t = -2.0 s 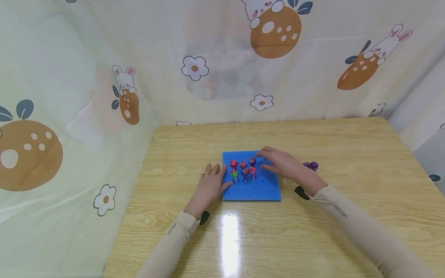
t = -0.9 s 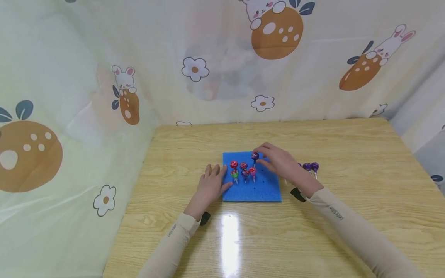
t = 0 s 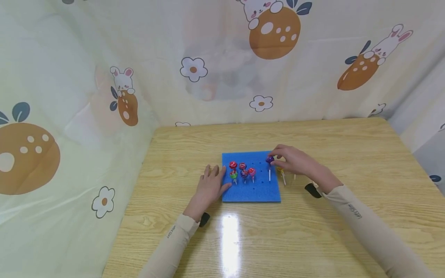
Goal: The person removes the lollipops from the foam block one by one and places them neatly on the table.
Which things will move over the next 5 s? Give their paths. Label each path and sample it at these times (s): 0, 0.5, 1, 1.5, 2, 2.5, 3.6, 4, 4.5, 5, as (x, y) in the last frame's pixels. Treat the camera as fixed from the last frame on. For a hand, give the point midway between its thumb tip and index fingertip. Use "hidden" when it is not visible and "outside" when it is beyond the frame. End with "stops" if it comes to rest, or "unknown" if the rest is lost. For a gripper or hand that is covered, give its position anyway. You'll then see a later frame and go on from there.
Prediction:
purple lollipop: (270, 163) (282, 164) (293, 165) (303, 166) (316, 166) (323, 168) (322, 168) (320, 171) stops
right hand: (276, 160) (287, 161) (297, 162) (307, 163) (320, 163) (326, 167) (326, 163) (323, 162) (314, 163) (306, 165)

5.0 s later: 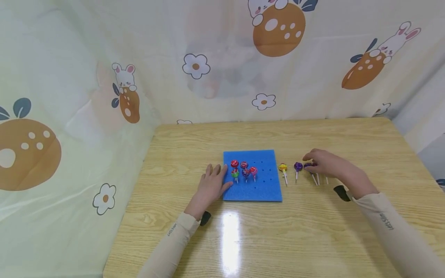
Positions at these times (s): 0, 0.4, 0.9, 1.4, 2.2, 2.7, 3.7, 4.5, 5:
pink lollipop: (253, 172) (253, 172) (253, 172) (253, 172) (253, 172) (254, 173) (259, 170) (277, 175) (290, 172)
right hand: (308, 165) (298, 167) (288, 168) (276, 168) (258, 171) (258, 172) (263, 168) (282, 173) (294, 168)

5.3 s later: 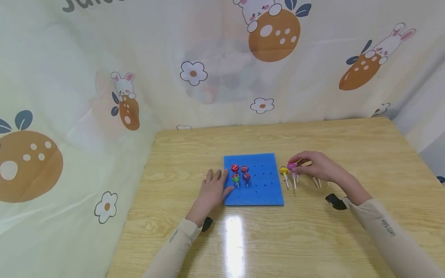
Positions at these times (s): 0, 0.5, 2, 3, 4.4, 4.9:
pink lollipop: (293, 169) (300, 170) (331, 167) (333, 171) stops
right hand: (296, 165) (304, 165) (333, 163) (336, 166) (329, 160) (321, 161)

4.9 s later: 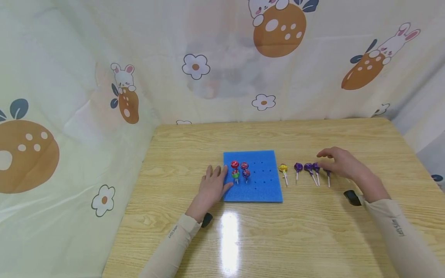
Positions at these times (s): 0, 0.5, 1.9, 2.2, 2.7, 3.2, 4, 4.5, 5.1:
purple and red lollipop: (244, 165) (244, 165) (244, 165) (244, 165) (244, 165) (244, 166) (244, 166) (244, 164) (253, 161)
right hand: (321, 160) (310, 161) (277, 164) (270, 164) (256, 165) (251, 166) (250, 166) (250, 164) (257, 161)

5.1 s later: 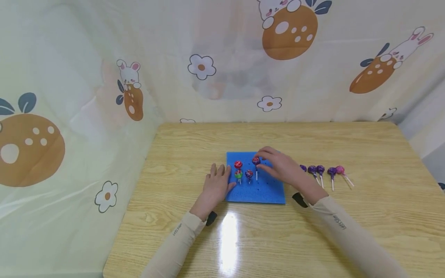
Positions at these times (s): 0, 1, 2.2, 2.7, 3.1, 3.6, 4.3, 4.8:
purple and red lollipop: (257, 163) (278, 176) (318, 175) (337, 172) (353, 169) (359, 173) (356, 173) (356, 176)
right hand: (261, 162) (282, 174) (321, 171) (339, 169) (353, 165) (358, 172) (355, 172) (355, 166)

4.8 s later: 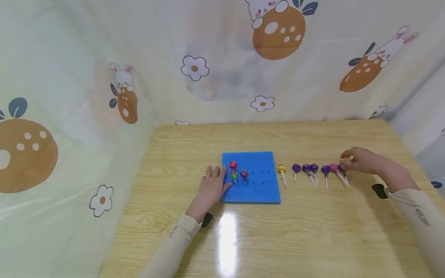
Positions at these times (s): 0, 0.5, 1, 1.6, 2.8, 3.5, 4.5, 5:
right hand: (345, 162) (339, 159) (326, 159) (308, 161) (267, 170) (250, 174) (248, 173) (250, 170)

